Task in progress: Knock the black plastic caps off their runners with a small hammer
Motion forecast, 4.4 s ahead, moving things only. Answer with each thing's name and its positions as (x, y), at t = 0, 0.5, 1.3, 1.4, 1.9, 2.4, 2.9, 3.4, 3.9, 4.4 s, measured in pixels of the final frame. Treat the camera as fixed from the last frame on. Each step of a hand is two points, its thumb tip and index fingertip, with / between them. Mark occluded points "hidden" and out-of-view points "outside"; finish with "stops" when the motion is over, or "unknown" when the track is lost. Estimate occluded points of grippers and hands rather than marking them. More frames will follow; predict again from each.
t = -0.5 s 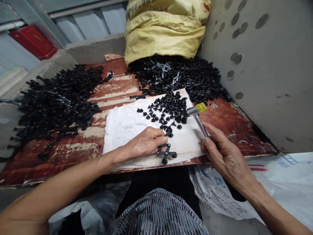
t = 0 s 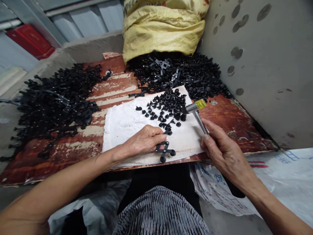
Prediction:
small hammer with yellow tip: (202, 125) (202, 125) (194, 133) (199, 136) (187, 139) (186, 141) (187, 134) (186, 137) (200, 133) (200, 132)
black plastic runner with caps: (164, 148) (164, 149) (160, 146) (160, 146) (159, 146) (159, 146) (169, 152) (166, 144) (159, 139) (160, 139)
left hand: (168, 137)/(162, 147) (169, 138)/(161, 148) (164, 138)/(157, 145) (164, 138)/(157, 145) (164, 137)/(156, 145) (164, 137)/(157, 144) (169, 143)/(163, 148) (165, 138)/(161, 145) (165, 134)/(161, 140) (165, 134)/(161, 141)
right hand: (204, 136)/(200, 121) (205, 136)/(200, 120) (204, 150)/(194, 127) (207, 154)/(200, 128) (203, 158)/(193, 133) (200, 156)/(189, 135) (180, 145)/(181, 148) (180, 146)/(179, 148) (193, 140)/(193, 147) (194, 140)/(195, 147)

